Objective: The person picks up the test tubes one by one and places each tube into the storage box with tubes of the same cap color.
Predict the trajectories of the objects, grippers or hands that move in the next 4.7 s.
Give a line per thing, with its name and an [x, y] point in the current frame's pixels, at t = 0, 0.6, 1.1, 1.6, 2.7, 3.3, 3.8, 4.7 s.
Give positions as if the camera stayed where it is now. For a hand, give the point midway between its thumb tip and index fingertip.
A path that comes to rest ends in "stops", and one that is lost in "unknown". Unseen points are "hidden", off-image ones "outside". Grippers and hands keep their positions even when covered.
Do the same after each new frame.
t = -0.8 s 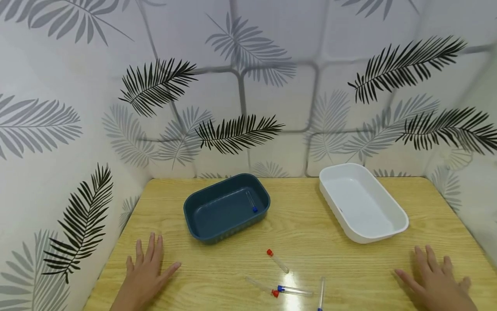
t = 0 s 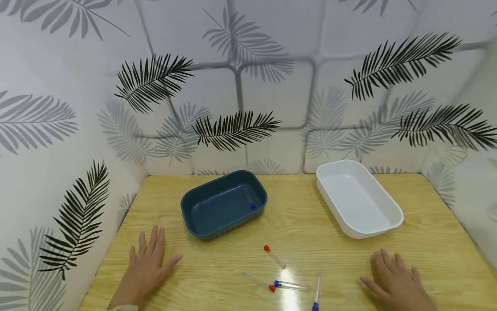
dark blue storage box: [224, 205] [224, 205] [224, 205] [224, 205] [225, 204] [227, 204] [229, 206] [235, 208]
right hand: [360, 256] [328, 250] [305, 242] [288, 226] [246, 223] [247, 218] [250, 217] [255, 220]

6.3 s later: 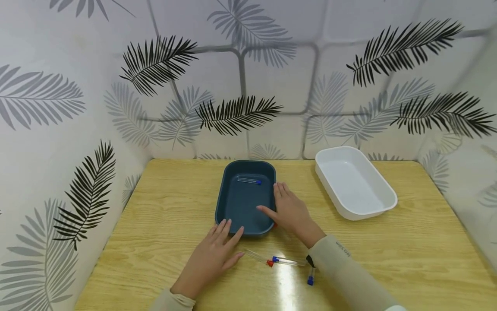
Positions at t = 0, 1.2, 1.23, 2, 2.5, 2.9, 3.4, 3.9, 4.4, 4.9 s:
white storage box: [356, 182] [356, 182] [356, 182] [356, 182] [354, 181] [351, 181] [347, 180] [345, 183] [344, 187] [343, 193]
test tube with red cap: [276, 226] hidden hidden [307, 205] stops
left hand: [245, 235] [250, 235] [251, 235] [309, 223] [338, 202] [341, 204] [336, 200] [332, 200] [329, 204] [327, 212]
right hand: [267, 192] [272, 190] [274, 190] [355, 176] [366, 172] [360, 168] stops

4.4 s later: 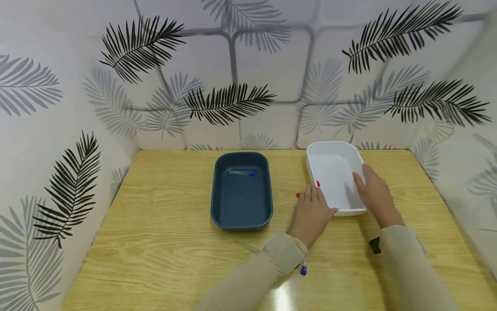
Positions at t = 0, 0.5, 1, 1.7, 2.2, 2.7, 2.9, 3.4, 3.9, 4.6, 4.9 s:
white storage box: [337, 178] [336, 184] [334, 188] [331, 192] [329, 191] [329, 191] [331, 191] stops
left hand: [322, 195] [320, 203] [318, 208] [312, 211] [311, 210] [309, 209] [306, 205] [272, 181] [238, 187] [235, 204] [233, 205]

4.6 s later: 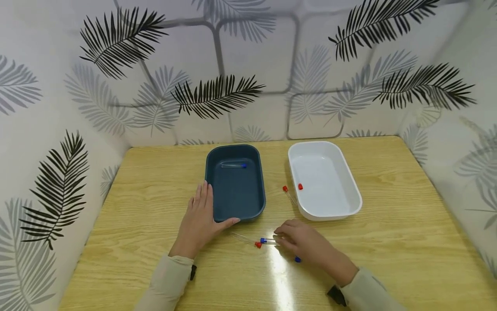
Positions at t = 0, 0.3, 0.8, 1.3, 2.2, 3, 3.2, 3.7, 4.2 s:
test tube with blue cap: [273, 241] [273, 242] [272, 242] [273, 241] [277, 230] [273, 204] [273, 199] [263, 181] [255, 171]
right hand: [275, 231] [271, 235] [270, 237] [271, 236] [277, 223] [272, 198] [270, 194] [263, 176] [254, 166]

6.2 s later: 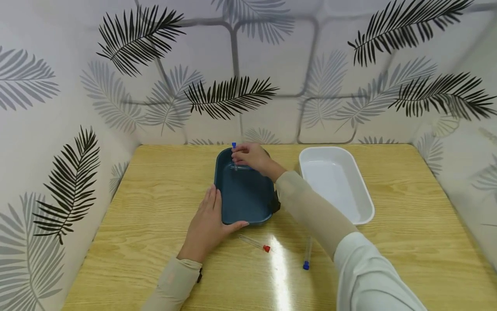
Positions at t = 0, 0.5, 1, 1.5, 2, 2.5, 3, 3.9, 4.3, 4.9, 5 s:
test tube with blue cap: [235, 156] [235, 168] [239, 173] [242, 177] [242, 180] stops
right hand: [236, 153] [234, 164] [237, 171] [240, 176] [241, 178] [241, 178] [239, 178] [249, 166] [270, 181] [296, 221] [299, 227]

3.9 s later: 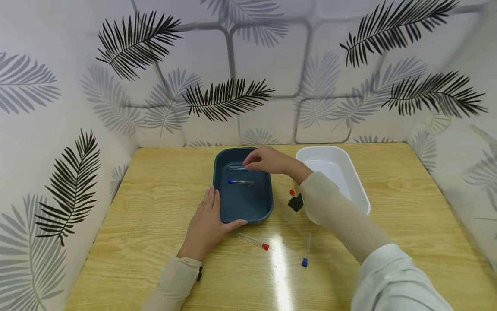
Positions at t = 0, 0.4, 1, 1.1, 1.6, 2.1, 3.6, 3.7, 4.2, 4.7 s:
test tube with blue cap: [307, 251] [307, 251] [307, 251] [307, 251] [309, 252] [308, 253] [300, 251] [300, 250] [297, 240] [296, 231]
right hand: [247, 166] [267, 179] [293, 219] [296, 225] [305, 244] [302, 248] [299, 243] [298, 242] [292, 232] [291, 223]

